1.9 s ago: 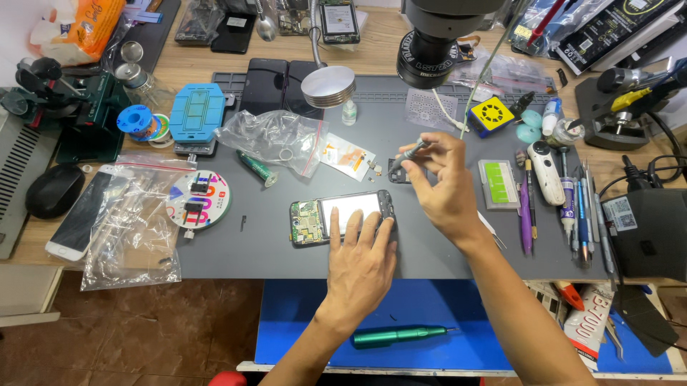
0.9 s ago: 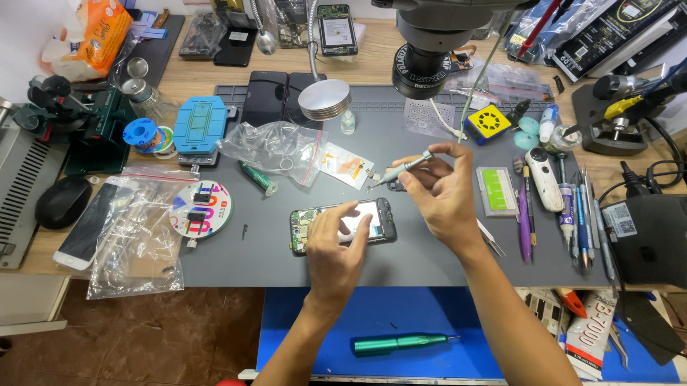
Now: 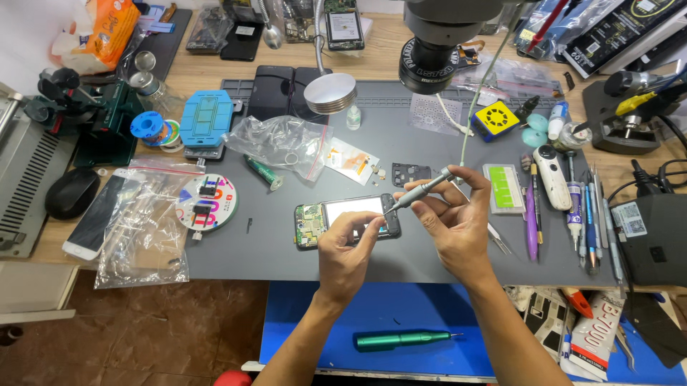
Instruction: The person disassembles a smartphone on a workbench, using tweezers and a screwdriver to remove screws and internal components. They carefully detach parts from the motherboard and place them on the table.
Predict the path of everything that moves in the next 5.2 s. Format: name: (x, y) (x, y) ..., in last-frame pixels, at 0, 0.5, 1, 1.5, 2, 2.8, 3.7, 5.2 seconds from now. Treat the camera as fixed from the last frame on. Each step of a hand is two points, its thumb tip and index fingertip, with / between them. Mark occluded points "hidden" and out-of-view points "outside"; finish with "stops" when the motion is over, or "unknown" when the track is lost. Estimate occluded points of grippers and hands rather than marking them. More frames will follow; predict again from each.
gray precision screwdriver: (418, 192) (417, 186) (401, 174) (395, 175) (397, 178) (396, 176) (395, 178) (418, 196)
left hand: (382, 220)/(383, 216) (380, 235)/(393, 225) (381, 238)/(393, 226) (386, 243)/(394, 226) (387, 244)/(394, 226) (387, 245)/(393, 226) (386, 244)/(395, 227) (381, 231)/(370, 218)
right hand: (412, 206)/(452, 168) (418, 200)/(433, 169) (404, 186)/(411, 157) (393, 189)/(404, 158) (403, 182)/(405, 162) (395, 184)/(402, 166) (394, 183)/(398, 164) (431, 196)/(448, 179)

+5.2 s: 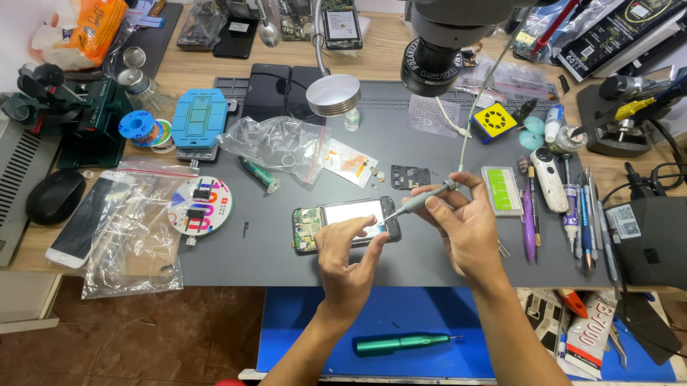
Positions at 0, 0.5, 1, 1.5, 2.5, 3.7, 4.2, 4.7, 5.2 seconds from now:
gray precision screwdriver: (421, 199) (429, 226) (431, 224) (422, 223) (412, 225) (411, 220) (403, 220) (476, 192) (471, 200)
left hand: (384, 235)/(373, 222) (397, 234)/(397, 241) (396, 236)/(397, 242) (398, 237)/(397, 237) (379, 239)/(393, 238) (385, 235)/(393, 238) (390, 236)/(391, 240) (380, 239)/(390, 240) (340, 296)/(351, 286)
right hand: (434, 200)/(451, 182) (437, 239)/(459, 214) (439, 239)/(462, 215) (421, 241)/(447, 210) (418, 229)/(416, 210) (414, 232)/(417, 210) (407, 236)/(411, 211) (476, 198)/(473, 183) (352, 211)/(349, 200)

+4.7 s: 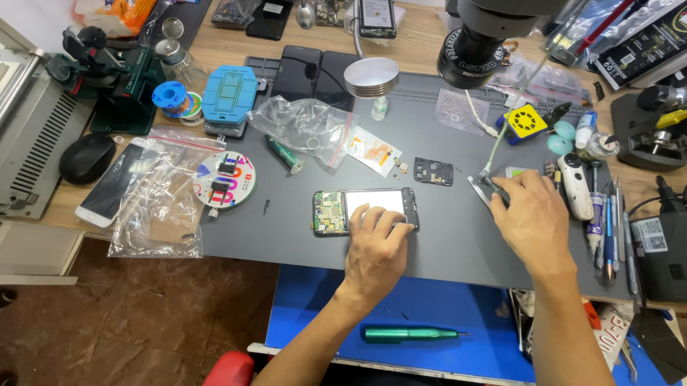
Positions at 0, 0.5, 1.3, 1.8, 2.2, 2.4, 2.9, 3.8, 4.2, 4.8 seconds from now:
opened smartphone with exposed board and battery: (365, 211) (360, 212) (352, 266) (371, 248) (376, 204) stops
left hand: (398, 228)/(408, 229) (356, 279)/(368, 270) (362, 287)/(370, 273) (373, 275)/(381, 257) (391, 195)/(393, 177) (392, 189)/(402, 158) (392, 187)/(401, 163) (386, 199)/(387, 184) stops
right hand: (497, 197)/(496, 181) (373, 197)/(370, 187) (381, 255)/(375, 250) (390, 239)/(385, 210) (395, 197)/(402, 176) (395, 187)/(403, 177) (401, 161)/(400, 159) (399, 163)/(396, 208) (379, 177)/(393, 212) (372, 142)/(381, 189)

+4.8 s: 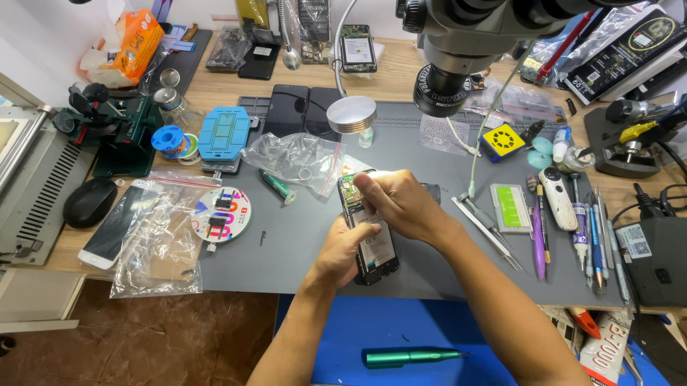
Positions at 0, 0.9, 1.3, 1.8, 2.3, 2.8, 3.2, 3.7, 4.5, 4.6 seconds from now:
opened smartphone with exposed board and battery: (368, 227) (348, 213) (346, 215) (354, 215) (351, 211) (365, 237) (365, 238) (358, 232) (369, 235) (368, 236)
metal tweezers: (484, 233) (484, 233) (484, 233) (484, 233) (484, 233) (484, 233) (484, 233) (483, 230) (482, 227) (479, 214)
left hand: (381, 224)/(382, 209) (360, 208)/(357, 177) (357, 208)/(355, 177) (375, 212)/(384, 199) (374, 212)/(377, 199) (376, 234)/(380, 203) (377, 231)/(389, 208) (369, 213)/(381, 199) (373, 221)/(385, 199) (374, 220)/(386, 201)
right hand: (360, 174)/(373, 216) (419, 201)/(417, 224) (406, 204)/(400, 199) (340, 203)/(355, 159) (351, 198)/(345, 190) (353, 185)/(353, 178) (355, 186)/(357, 179) (390, 161)/(386, 152) (492, 249)/(496, 244) (489, 244)/(496, 238)

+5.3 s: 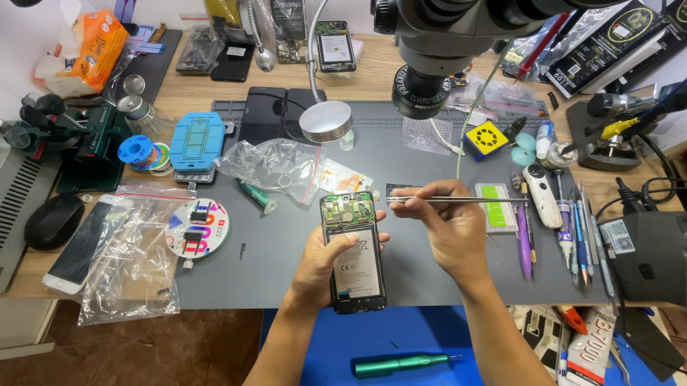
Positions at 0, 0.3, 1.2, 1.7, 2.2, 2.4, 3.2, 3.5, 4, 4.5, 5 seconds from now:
metal tweezers: (456, 199) (438, 193) (435, 198) (439, 189) (434, 185) (432, 185) (436, 193) (432, 189) (428, 189) (431, 206) (393, 267)
left hand: (358, 232)/(373, 213) (361, 233)/(374, 213) (365, 233)/(376, 213) (364, 234)/(373, 214) (319, 207)/(371, 206) (319, 208)/(370, 205) (316, 211)/(369, 206) (318, 208)/(367, 208) (314, 207)/(369, 209) (316, 214)/(368, 211) (329, 236)/(356, 198)
right hand: (410, 199)/(422, 195) (384, 191)/(394, 193) (385, 194)/(396, 197) (391, 190)/(400, 192) (396, 186)/(403, 187) (398, 186)/(403, 188) (392, 192)/(401, 193) (397, 189)/(404, 191) (397, 189)/(404, 190) (413, 196)/(395, 192) (366, 224)/(370, 197)

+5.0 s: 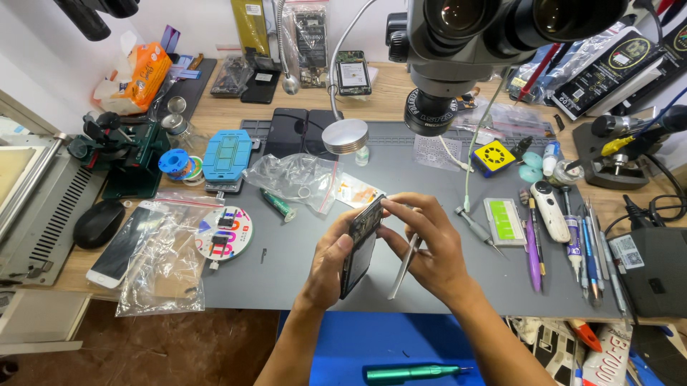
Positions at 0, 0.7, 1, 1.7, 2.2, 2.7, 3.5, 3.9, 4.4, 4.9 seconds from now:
opened smartphone with exposed board and battery: (361, 244) (370, 245) (371, 246) (377, 246) (380, 248) (341, 240) (332, 243) (347, 250) (362, 258) (371, 261)
metal tweezers: (404, 264) (407, 277) (409, 278) (415, 293) (418, 301) (438, 240) (416, 261) stops
tiny phone camera module: hidden hidden hidden (384, 201) (384, 201) (384, 201) (384, 201) (381, 200) (401, 241) (393, 255)
left hand: (345, 237)/(370, 205) (370, 246)/(378, 203) (375, 250)/(375, 204) (395, 285)/(374, 209) (399, 285)/(374, 222) (371, 258)/(333, 216) (370, 249)/(309, 225) (380, 260)/(322, 233) (392, 265)/(338, 240) (398, 281)/(348, 248)
right hand: (379, 228)/(383, 202) (383, 236)/(378, 221) (384, 233)/(380, 222) (401, 242)/(393, 244) (404, 247)/(399, 252) (429, 236)/(439, 219) (394, 210)/(394, 207) (382, 205)/(383, 200) (401, 252)/(399, 244) (400, 267)/(397, 264)

